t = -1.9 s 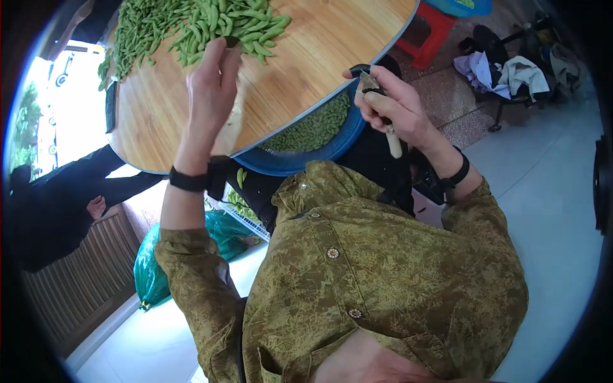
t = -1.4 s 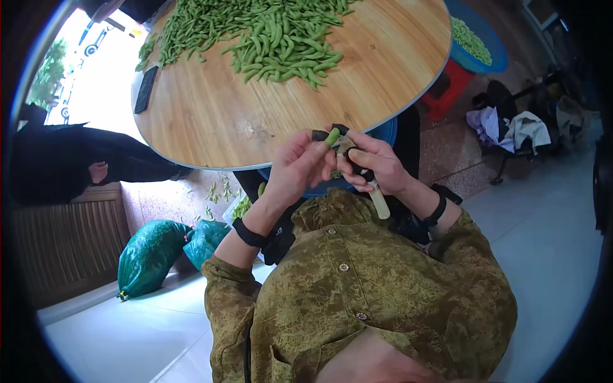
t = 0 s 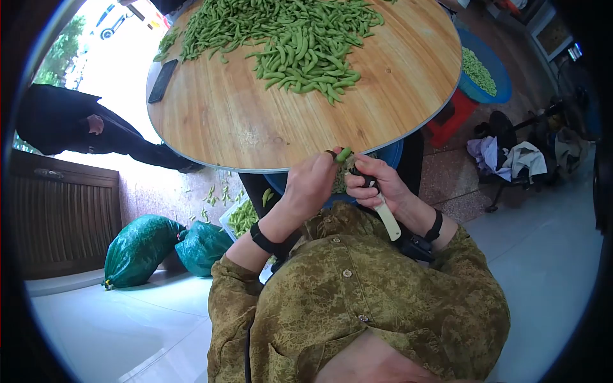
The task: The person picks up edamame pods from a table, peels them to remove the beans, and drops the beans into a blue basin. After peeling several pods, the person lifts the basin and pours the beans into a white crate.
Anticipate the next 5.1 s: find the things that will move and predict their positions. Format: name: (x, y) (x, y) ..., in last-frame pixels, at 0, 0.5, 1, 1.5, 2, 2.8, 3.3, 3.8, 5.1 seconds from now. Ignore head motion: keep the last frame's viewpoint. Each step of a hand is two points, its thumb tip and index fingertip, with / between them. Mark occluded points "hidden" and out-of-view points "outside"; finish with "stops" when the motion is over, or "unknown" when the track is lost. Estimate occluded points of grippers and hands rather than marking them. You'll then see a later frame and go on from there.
small knife with cream handle and black wrap: (374, 192) (369, 183) (354, 181) (363, 172) (412, 157) (434, 167) (452, 153) (389, 159) (367, 195)
blue plastic basin of shelled beans: (332, 161) (332, 161) (332, 161) (332, 161) (333, 161) (333, 179) stops
green edamame pod: (343, 156) (345, 160) (346, 176) (243, 177) hidden hidden hidden hidden hidden
left hand: (339, 165)/(333, 160) (337, 164)/(337, 175) (340, 187)/(337, 190) (242, 191)/(241, 179) (257, 161)/(259, 158) (247, 203)/(251, 186) (314, 104)/(312, 98) (334, 83)/(329, 79) (320, 158)/(333, 154)
right hand: (359, 162)/(339, 154) (352, 173)/(348, 168) (351, 185)/(355, 174) (363, 174)/(360, 161) (392, 125)/(395, 114) (425, 144)/(423, 145) (454, 119)/(443, 111) (381, 125)/(363, 119) (351, 163)/(329, 153)

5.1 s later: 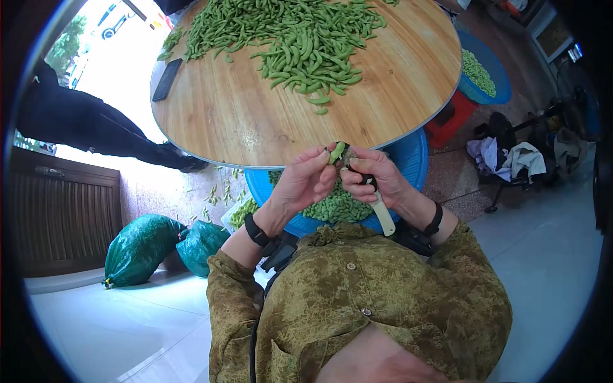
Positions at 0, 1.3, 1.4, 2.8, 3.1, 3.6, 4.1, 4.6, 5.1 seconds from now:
small knife with cream handle and black wrap: (371, 190) (348, 159) (350, 159) (340, 173) (371, 173) (371, 178) (367, 175) (378, 170) (374, 170)
green edamame pod: (336, 152) (338, 166) (340, 165) hidden hidden hidden hidden hidden hidden
green edamame pod: (321, 111) (321, 111) (321, 111) (321, 109) (330, 112) (344, 141) (341, 151) hidden hidden
left hand: (326, 154)/(338, 150) (335, 170)/(339, 169) (335, 170)/(340, 169) (317, 113)/(315, 107) (328, 117)/(322, 110) (338, 143)/(339, 141) (333, 147)/(335, 147) (256, 176)/(259, 168) (314, 98)/(313, 92)
right hand: (355, 159)/(334, 149) (344, 164)/(343, 147) (345, 165)/(344, 149) (337, 177)/(338, 163) (351, 148)/(346, 147) (357, 154)/(340, 138) (350, 167)/(336, 144) (357, 150)/(353, 147) (361, 136)/(347, 130)

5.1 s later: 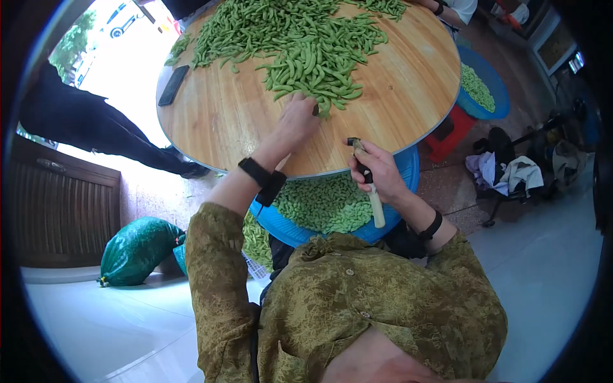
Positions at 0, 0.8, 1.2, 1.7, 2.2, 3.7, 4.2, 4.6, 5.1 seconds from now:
small knife with cream handle and black wrap: (370, 184) (361, 192) (366, 193) (362, 193) (344, 167) (360, 179) (361, 190) (361, 197) (361, 196)
green edamame pod: (321, 111) (332, 148) (337, 150) (334, 149) (335, 167) hidden hidden hidden hidden
green edamame pod: hidden hidden hidden hidden hidden (324, 126) (328, 143) (327, 152) (330, 150)
left hand: (315, 112)/(314, 106) (324, 155)/(323, 154) (328, 158)/(329, 157) (324, 154)/(327, 162) (327, 174)/(327, 173) (318, 137)/(315, 139) (320, 156)/(319, 153) (318, 164)/(316, 160) (324, 160)/(319, 158)
right hand: (358, 150)/(345, 144) (347, 159)/(331, 149) (352, 157)/(335, 150) (346, 163)/(338, 162) (337, 171)/(341, 158) (346, 147)/(331, 141) (346, 160)/(330, 157) (343, 164)/(324, 159) (348, 157)/(331, 151)

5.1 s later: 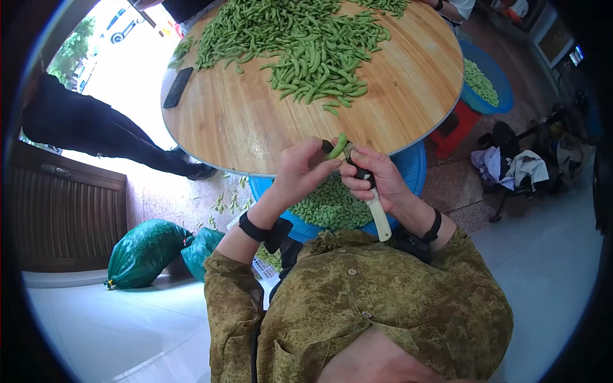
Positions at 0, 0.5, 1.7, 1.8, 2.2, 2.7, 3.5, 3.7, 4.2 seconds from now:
small knife with cream handle and black wrap: (371, 191) (367, 186) (371, 184) (372, 186) (374, 191) (376, 187) (388, 183) (397, 172) (361, 196)
green edamame pod: (338, 146) (342, 143) (343, 172) (344, 175) (352, 175) (349, 182) (355, 178) (364, 165) hidden
left hand: (332, 157)/(327, 155) (328, 150)/(331, 161) (345, 175)/(343, 173) (350, 181)/(344, 177) (346, 178)/(345, 184) (344, 180)/(346, 188) (337, 169)/(335, 168) (337, 139)/(336, 134) (303, 190)/(301, 184)
right hand: (356, 153)/(339, 147) (351, 155)/(346, 152) (352, 166)/(351, 168) (351, 168)/(351, 171) (357, 171)/(356, 178) (356, 178)/(357, 180) (362, 170)/(368, 174) (374, 156)/(380, 162) (333, 183)/(330, 180)

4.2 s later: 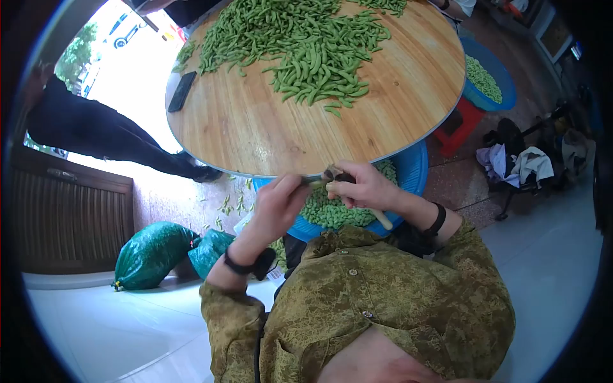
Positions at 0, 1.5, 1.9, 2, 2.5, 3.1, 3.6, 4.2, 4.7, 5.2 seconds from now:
small knife with cream handle and black wrap: (362, 196) (363, 188) (363, 187) (363, 186) (372, 186) (365, 190) (384, 170) (378, 174) (368, 182) (371, 184)
green edamame pod: hidden (334, 143) (336, 149) (336, 149) (341, 172) (337, 167) hidden hidden hidden hidden
green edamame pod: hidden (319, 111) (319, 111) (319, 111) (319, 111) (319, 111) (319, 111) (319, 107) (340, 142) (341, 149)
left hand: (305, 191)/(303, 185) (330, 147)/(332, 146) (331, 150)/(334, 147) (331, 150)/(334, 146) (332, 166)/(335, 166) (329, 162)/(332, 160) (283, 200)/(278, 199) (321, 107)/(312, 105) (336, 146)/(335, 150) (335, 150)/(338, 149)
right hand: (334, 184)/(332, 181) (348, 161)/(334, 149) (348, 163)/(333, 143) (348, 164)/(334, 145) (357, 181)/(337, 166) (348, 176)/(330, 156) (365, 154)/(355, 143) (364, 151)/(353, 141) (353, 156)/(337, 139) (354, 162)/(337, 149)

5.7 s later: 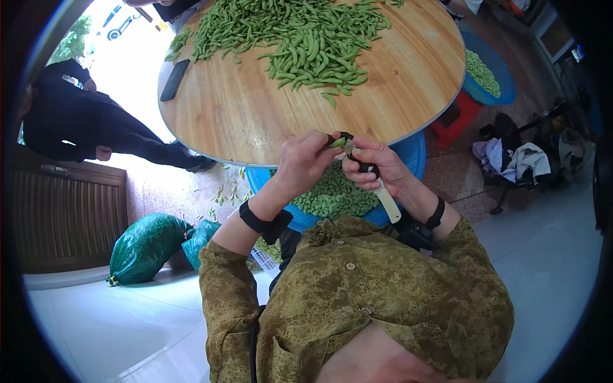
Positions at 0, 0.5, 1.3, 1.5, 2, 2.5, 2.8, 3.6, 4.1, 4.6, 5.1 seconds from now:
small knife with cream handle and black wrap: (374, 181) (370, 174) (371, 178) (352, 182) (335, 189) (380, 171) (381, 169) (384, 164) (365, 175) (365, 167) (382, 161)
green edamame pod: (338, 143) (337, 147) (335, 140) (315, 148) hidden hidden hidden hidden hidden hidden hidden
green edamame pod: (329, 99) (329, 99) (329, 99) (329, 99) (329, 99) (329, 99) (329, 99) (350, 113) (339, 137) (332, 135) hidden
left hand: (337, 148)/(324, 148) (333, 141)/(339, 148) (325, 147)/(327, 139) (309, 150)/(308, 137) (245, 205)/(241, 204) (256, 207)/(255, 206) (287, 163)/(286, 158) (349, 118)/(347, 114) (333, 139)/(335, 135) (332, 138)/(336, 138) (271, 178)/(270, 172)
right hand: (356, 151)/(337, 139) (352, 162)/(339, 142) (351, 156)/(336, 136) (331, 164)/(314, 141) (317, 174)/(301, 150) (364, 149)/(352, 133) unknown

